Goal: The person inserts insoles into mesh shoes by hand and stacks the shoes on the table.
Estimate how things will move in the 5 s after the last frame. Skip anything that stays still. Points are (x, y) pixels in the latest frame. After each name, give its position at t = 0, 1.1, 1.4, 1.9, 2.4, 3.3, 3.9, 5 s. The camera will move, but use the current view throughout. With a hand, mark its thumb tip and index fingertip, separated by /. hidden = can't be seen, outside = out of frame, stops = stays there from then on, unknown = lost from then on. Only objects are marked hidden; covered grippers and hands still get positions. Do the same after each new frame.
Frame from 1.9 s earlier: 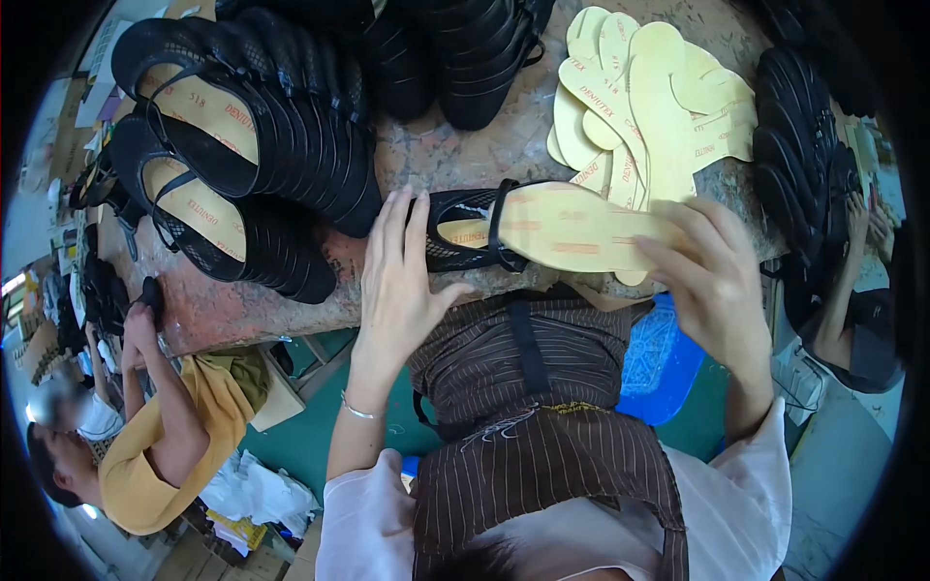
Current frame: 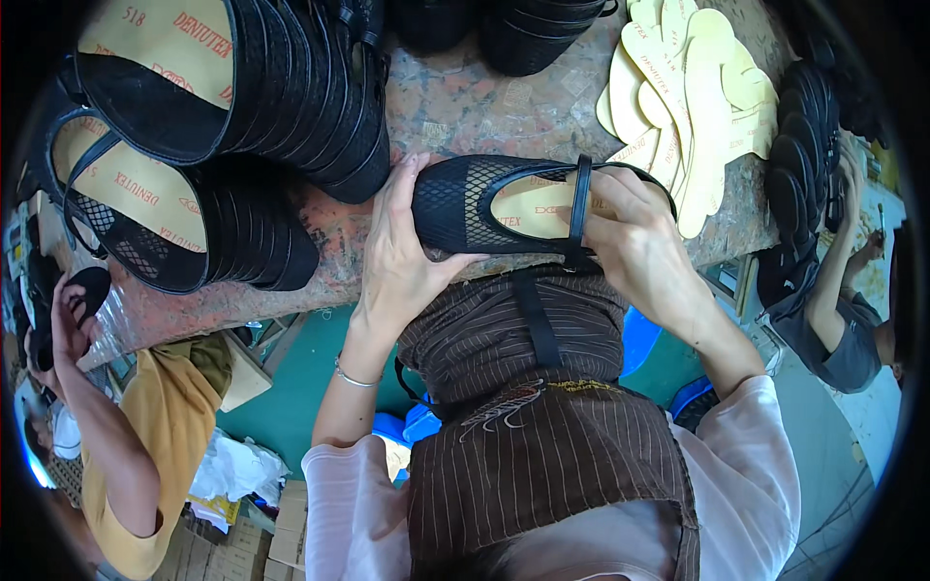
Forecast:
black mesh shoe with strap: (530, 208) (540, 209) (540, 212) (550, 200) (693, 212) hidden hidden hidden
yellow insole: (545, 208) (600, 201) (598, 199) (653, 213) (710, 85) hidden hidden hidden
black mesh shoe with strap: hidden hidden hidden hidden (812, 42) (812, 42) (816, 44) (579, 203)
yellow insole: hidden hidden hidden hidden hidden (752, 135) (757, 158) (676, 222)
left hand: (478, 250)/(414, 153) (553, 253)/(589, 209) (551, 255)/(584, 208) (575, 253)/(577, 197) (742, 269)/(699, 214) outside outside (565, 253)/(553, 216)
right hand: (604, 241)/(586, 223) (636, 221)/(641, 178) (634, 209)/(635, 183) (652, 192)/(660, 166) (682, 185)/(700, 163) (752, 192)/(749, 162) (776, 226)/(736, 195) (731, 275)/(729, 247)

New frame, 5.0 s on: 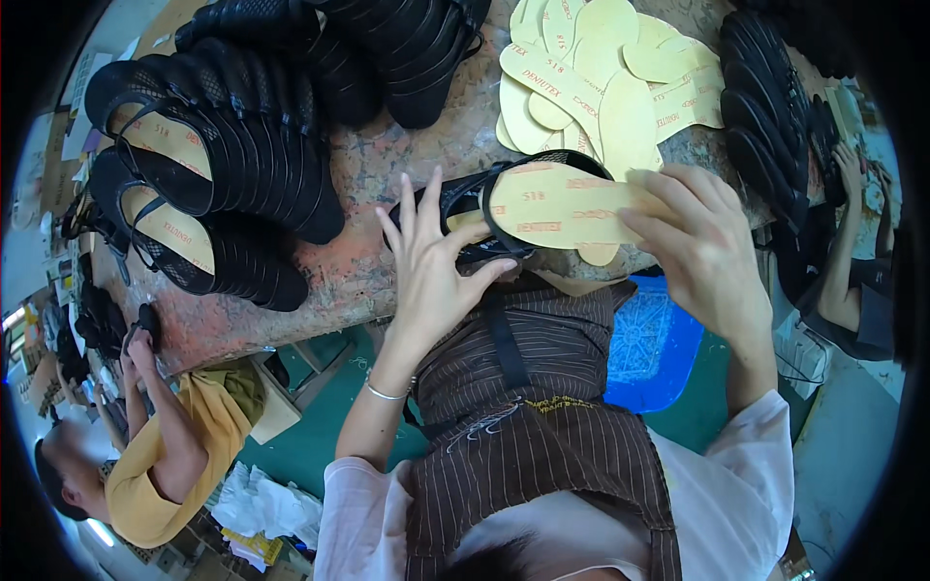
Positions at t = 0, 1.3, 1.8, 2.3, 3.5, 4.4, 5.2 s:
black mesh shoe with strap: (487, 215) (476, 209) (488, 219) (486, 224) (54, 187) (141, 228) (141, 228)
yellow insole: (581, 208) (504, 198) (518, 208) (514, 210) hidden hidden (150, 232)
black mesh shoe with strap: outside outside outside outside outside outside (467, 214)
yellow insole: hidden hidden hidden hidden (628, 158) (703, 127) (623, 196)
left hand: (501, 265)/(482, 234) (493, 271)/(502, 228) (500, 278)/(516, 221) (502, 278)/(513, 223) (120, 280)/(85, 264) outside (581, 234)/(571, 216)
right hand: (666, 247)/(647, 216) (580, 212)/(575, 173) (586, 201)/(583, 167) (587, 199)/(586, 178) (617, 207)/(653, 158) (720, 180)/(691, 164) (693, 274)/(694, 218)

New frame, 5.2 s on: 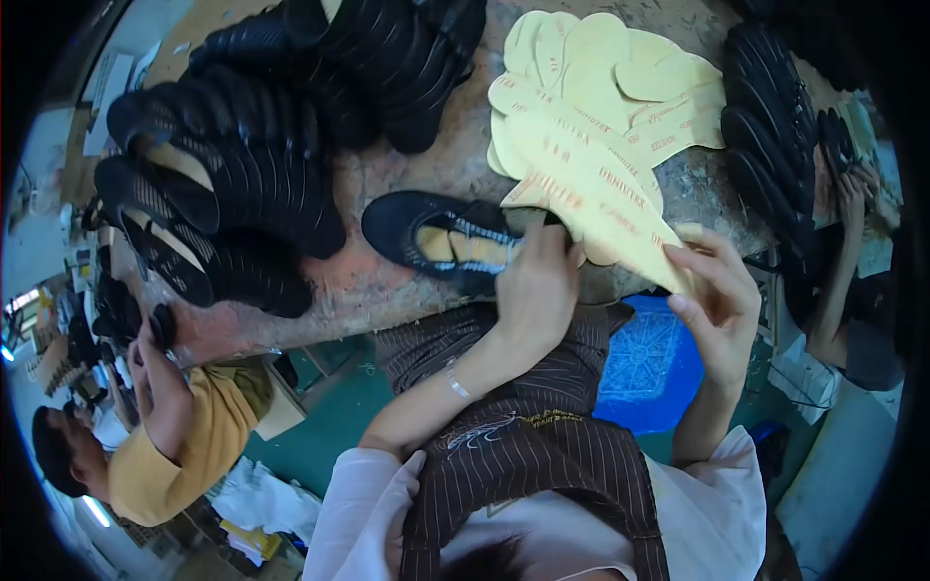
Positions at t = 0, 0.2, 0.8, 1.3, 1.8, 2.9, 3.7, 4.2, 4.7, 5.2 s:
black mesh shoe with strap: (458, 240) (460, 235) (479, 243) (474, 245) (478, 250) (470, 241) (92, 152) (150, 162) (179, 202) (179, 202)
yellow insole: (603, 225) (608, 256) (490, 243) (497, 244) (515, 251) (471, 245) (129, 149) (168, 188) hidden hidden
black mesh shoe with strap: hidden hidden hidden hidden hidden hidden hidden outside outside (463, 239)
yellow insole: hidden hidden hidden hidden hidden (574, 146) (751, 117) (657, 116) (650, 154) (708, 132)
left hand: (568, 260)/(558, 243) (538, 306)/(530, 264) (445, 279)/(437, 198) (480, 298)/(488, 257) (474, 294)/(510, 251) (580, 294)/(562, 277) (204, 197)/(181, 197) (230, 176)/(191, 175) outside (570, 258)/(554, 234)
right hand: (672, 303)/(675, 247) (680, 317)/(672, 275) (519, 271)/(501, 250) (523, 283)/(513, 255) (583, 248)/(581, 218) (582, 155)/(602, 129) (718, 163)/(700, 167) (695, 160)/(645, 151) (691, 207)/(635, 192) (729, 243)/(702, 197)

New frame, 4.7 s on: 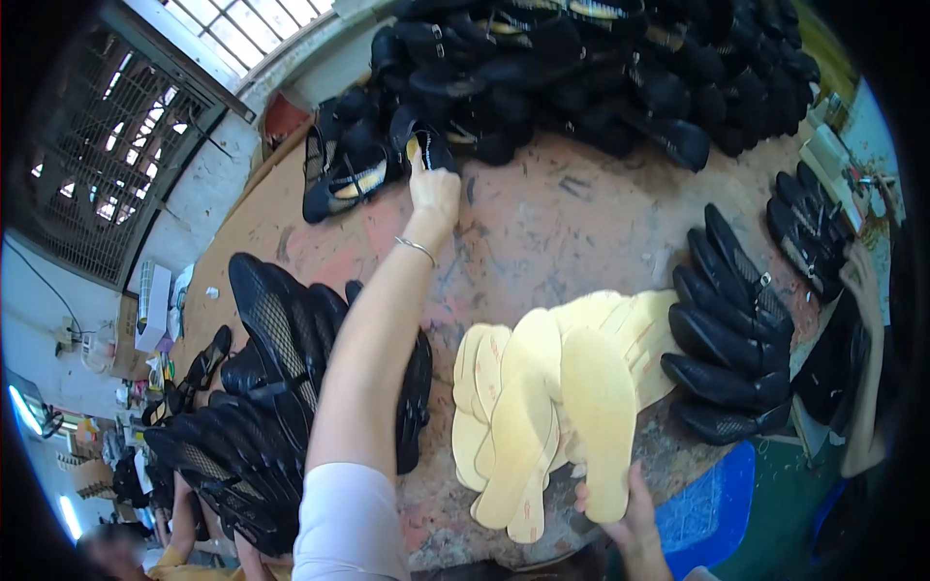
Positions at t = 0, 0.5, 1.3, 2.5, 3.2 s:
black mesh shoe with strap: (421, 145) (437, 538) (433, 534) (449, 528) (451, 531)
yellow insole: (600, 418) (623, 426) (458, 533) (476, 521) (478, 524)
left hand: (444, 194)/(441, 183) (521, 537)/(505, 526) (436, 549)/(396, 510) (469, 554)/(460, 527) (490, 553)/(477, 518)
right hand: (641, 456)/(589, 457) (641, 520)/(628, 474) (502, 549)/(474, 536) (498, 537)/(483, 507) (518, 513)/(514, 497)

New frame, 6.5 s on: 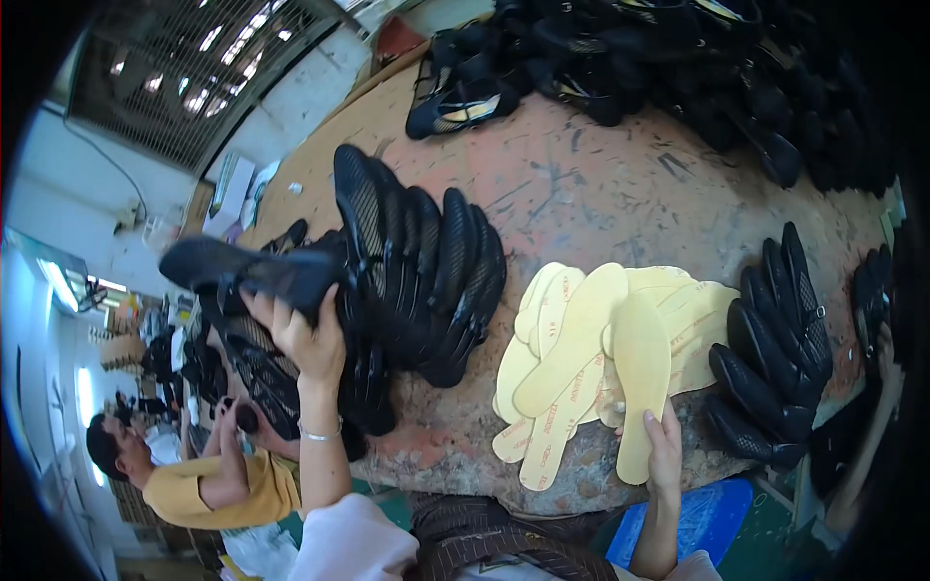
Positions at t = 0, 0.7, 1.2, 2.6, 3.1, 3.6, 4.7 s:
black mesh shoe with strap: (259, 273) (316, 278) (312, 247) hidden hidden hidden hidden
black mesh shoe with strap: hidden hidden hidden (614, 15) (441, 453) (461, 451) (452, 448)
yellow insole: (641, 381) (612, 386) (605, 391) (650, 398) (561, 428) (469, 468) (461, 448)
left hand: (324, 291)/(307, 285) (359, 329)/(353, 314) (366, 314)/(359, 296) (669, 93)/(643, 65) (517, 471)/(498, 462) (442, 464)/(423, 413) (473, 484)/(471, 454)
right hand: (646, 409)/(636, 389) (623, 413)/(615, 391) (617, 415)/(609, 395) (658, 450)/(626, 436) (584, 500)/(591, 459) (517, 500)/(498, 478) (482, 473)/(474, 445)

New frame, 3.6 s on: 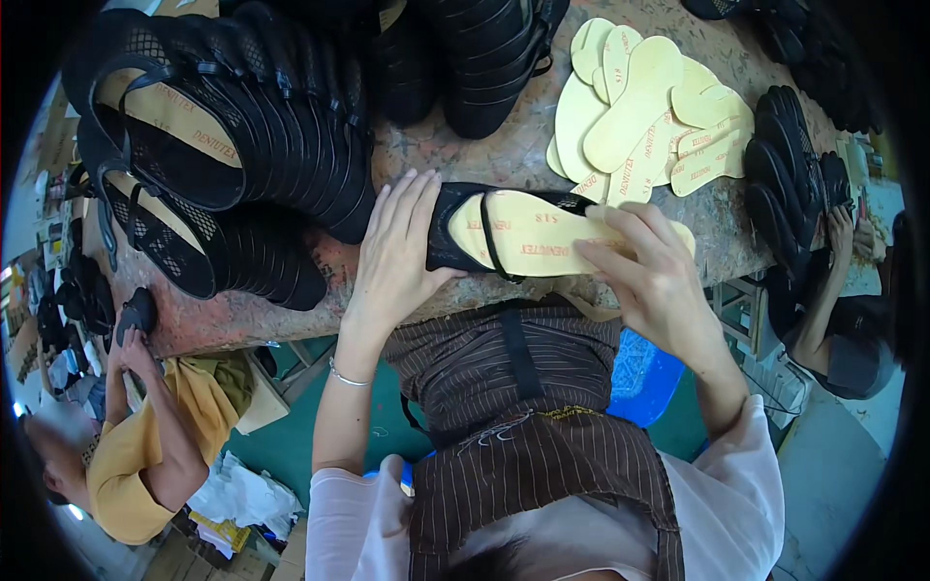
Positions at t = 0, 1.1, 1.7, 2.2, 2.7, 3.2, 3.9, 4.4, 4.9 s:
black mesh shoe with strap: (501, 229) (490, 225) (492, 230) (489, 236) (516, 221) (363, 61) (354, 91) hidden (142, 250)
yellow insole: (559, 235) (504, 224) (534, 228) (525, 231) (543, 222) hidden hidden hidden hidden
yellow insole: hidden hidden hidden hidden hidden (626, 83) (648, 125) (647, 128) (635, 106)
left hand: (452, 265)/(436, 175) (503, 287)/(501, 238) (506, 294)/(527, 228) (526, 292)/(538, 230) (578, 255)/(543, 233) (46, 215)/(223, 26) (224, 382)/(226, 197) (142, 292)/(115, 279) (187, 256)/(154, 262)
right hand: (618, 281)/(600, 247) (540, 257)/(528, 215) (596, 237)/(596, 192) (584, 237)/(594, 205) (689, 158)/(693, 157) (600, 124)/(644, 105) (665, 160)/(667, 131) (664, 165)/(669, 130) (640, 156)/(650, 127)

